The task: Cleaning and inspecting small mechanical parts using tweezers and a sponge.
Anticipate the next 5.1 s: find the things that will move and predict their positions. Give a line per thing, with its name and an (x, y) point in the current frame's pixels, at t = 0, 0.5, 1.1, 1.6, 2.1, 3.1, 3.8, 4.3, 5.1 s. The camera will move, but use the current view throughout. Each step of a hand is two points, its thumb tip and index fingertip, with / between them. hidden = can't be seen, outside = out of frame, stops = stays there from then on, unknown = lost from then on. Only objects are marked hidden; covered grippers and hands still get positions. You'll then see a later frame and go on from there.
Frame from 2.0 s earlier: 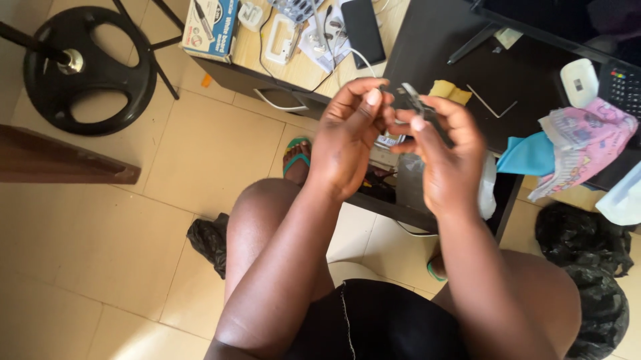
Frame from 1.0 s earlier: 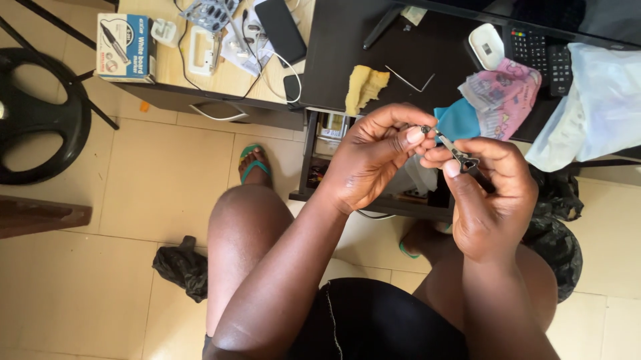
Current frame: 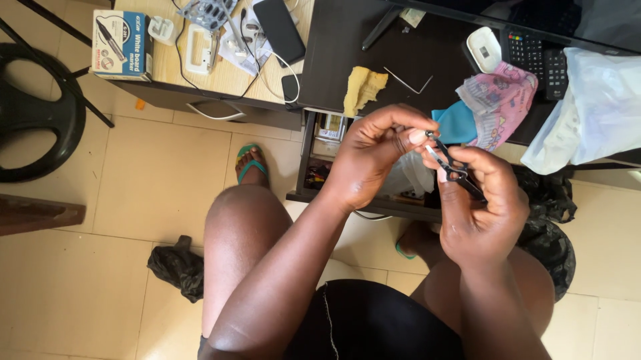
black metal tweezers: (456, 173) (459, 174) (465, 157) (458, 142) (431, 144) (466, 159) (454, 175) (453, 171) (438, 166)
small dark metal bolt: (429, 134) (423, 130) (425, 124) (410, 112) (395, 108) (423, 124) (429, 129) (430, 127) (426, 136)
left hand: (421, 135)/(431, 132) (412, 130)/(422, 123) (414, 125)/(427, 117) (399, 114)/(410, 106) (384, 111)/(396, 105) (412, 124)/(425, 116) (419, 128)/(431, 122) (418, 128)/(431, 120) (417, 141)/(427, 132)
right hand: (444, 170)/(454, 157) (444, 171)/(454, 160) (452, 158)/(459, 146) (460, 142)/(461, 121) (433, 142)/(437, 126) (457, 161)/(462, 142) (447, 170)/(456, 146) (449, 168)/(456, 145) (438, 166)/(442, 142)

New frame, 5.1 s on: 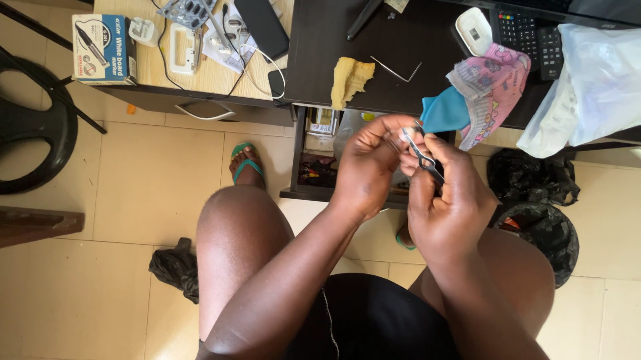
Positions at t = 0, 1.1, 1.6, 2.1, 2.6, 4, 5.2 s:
black metal tweezers: (426, 162) (424, 161) (425, 163) (444, 164) (449, 160) (455, 164) (456, 163)
left hand: (406, 136)/(416, 127) (401, 131)/(412, 124) (396, 124)/(409, 118) (392, 123)/(409, 123) (398, 126)/(415, 127) (409, 130)/(421, 131) (406, 131)/(418, 130)
right hand: (425, 162)/(428, 137) (420, 160)/(423, 135) (420, 165)/(424, 139) (428, 164)/(433, 143) (435, 158)/(435, 137) (442, 162)/(439, 147) (444, 161)/(441, 145)

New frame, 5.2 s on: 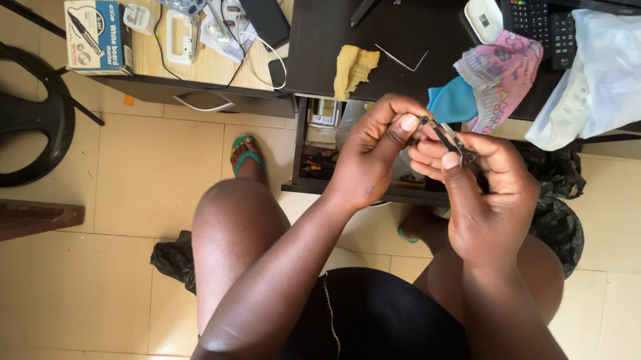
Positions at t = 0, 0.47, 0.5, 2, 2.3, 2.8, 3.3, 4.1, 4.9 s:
black metal tweezers: (464, 154) (461, 152) (461, 152) (462, 152) (459, 153) (467, 148) (461, 133) (553, 108) (522, 140)
small dark metal bolt: (424, 120) (424, 120) (424, 120) (426, 118) (426, 115) (411, 102) (411, 105) (419, 105) (450, 127)
left hand: (411, 120)/(425, 119) (414, 120)/(425, 125) (414, 119)/(425, 125) (415, 119)/(428, 121) (412, 117)/(426, 118) (398, 105)/(416, 105) (398, 107)/(412, 106) (405, 106)/(421, 108) (439, 129)/(453, 126)
right hand: (451, 151)/(449, 135) (446, 149)/(447, 132) (446, 149)/(447, 133) (443, 151)/(450, 139) (443, 153)/(444, 141) (450, 148)/(453, 132) (461, 142)/(448, 131) (516, 112)/(506, 109) (552, 137)/(540, 134)

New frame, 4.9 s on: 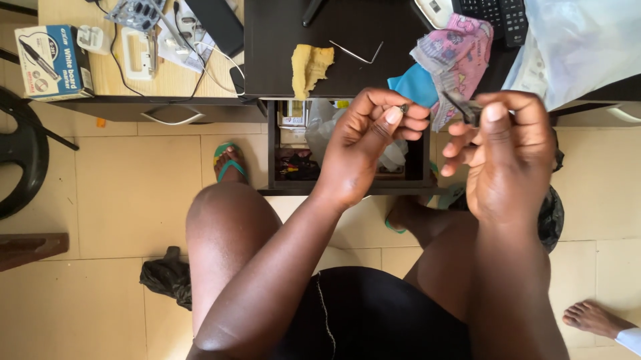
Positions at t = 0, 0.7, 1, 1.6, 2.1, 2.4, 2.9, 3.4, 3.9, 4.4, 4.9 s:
black metal tweezers: (473, 113) (437, 136) (434, 135) (439, 138) (460, 133) (444, 139) (434, 139) (433, 149) (423, 149) stops
left hand: (394, 111)/(407, 107) (385, 112)/(391, 105) (387, 112)/(394, 109) (394, 117)/(404, 110) (392, 114)/(405, 104) (394, 116)/(404, 106) (391, 118)/(401, 109) (385, 111)/(395, 104) (392, 116)/(401, 111) (384, 109)/(394, 103) (391, 117)/(400, 108)
right hand: (498, 106)/(489, 105) (440, 144)/(436, 132) (439, 142)/(435, 130) (432, 146)/(436, 133) (449, 136)/(458, 128) (440, 137)/(450, 118) (430, 141)/(436, 122) (427, 147)/(438, 133) (426, 146)/(428, 126) (421, 147)/(429, 131) (422, 145)/(428, 124)

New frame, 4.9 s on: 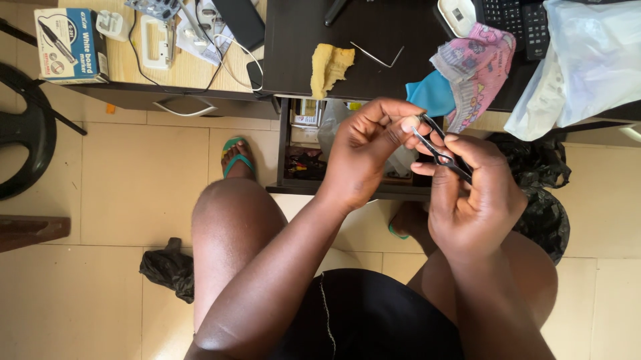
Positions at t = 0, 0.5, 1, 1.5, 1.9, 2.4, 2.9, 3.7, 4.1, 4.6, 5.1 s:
black metal tweezers: (444, 157) (477, 133) (448, 147) (447, 143) (448, 140) (452, 141) (454, 140) (464, 133) (455, 138) (454, 137) (466, 132)
small dark metal bolt: (421, 118) (423, 116) (410, 108) (410, 111) (413, 115) stops
left hand: (409, 125)/(419, 116) (411, 127)/(418, 111) (401, 121)/(404, 108) (401, 123)/(404, 113) (404, 124)/(410, 116) (402, 124)/(409, 117) (404, 125)/(410, 120) (406, 127)/(411, 118) (408, 129)/(412, 121) (408, 128)/(413, 118) (406, 128)/(411, 114)
right hand: (442, 155)/(450, 134) (474, 141)/(469, 126) (431, 144)/(441, 138) (431, 140)/(440, 134) (433, 139)/(440, 130) (437, 144)/(436, 137) (444, 141)/(442, 132) (452, 132)/(450, 122) (442, 137)/(441, 133) (443, 136)/(441, 129) (452, 134)/(453, 128)

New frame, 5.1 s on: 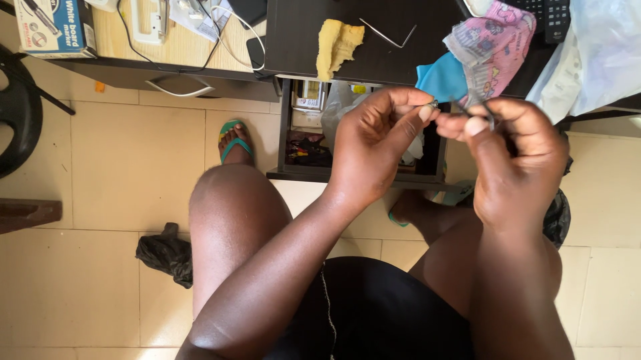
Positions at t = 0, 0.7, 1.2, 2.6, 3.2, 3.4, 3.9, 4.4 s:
black metal tweezers: (488, 120) (474, 125) (500, 108) (475, 126) (468, 127) (467, 129) (469, 130) (476, 130)
left hand: (422, 114)/(428, 100) (423, 112)/(421, 82) (426, 116)/(421, 99) (424, 117)/(432, 104) (420, 110)/(429, 97) stops
right hand: (473, 122)/(474, 116) (464, 124)/(461, 120) (481, 112)/(478, 102) (460, 128)/(465, 106) (455, 130)/(457, 114) (454, 131)/(456, 113) (456, 133)/(455, 114) (463, 132)/(462, 119)

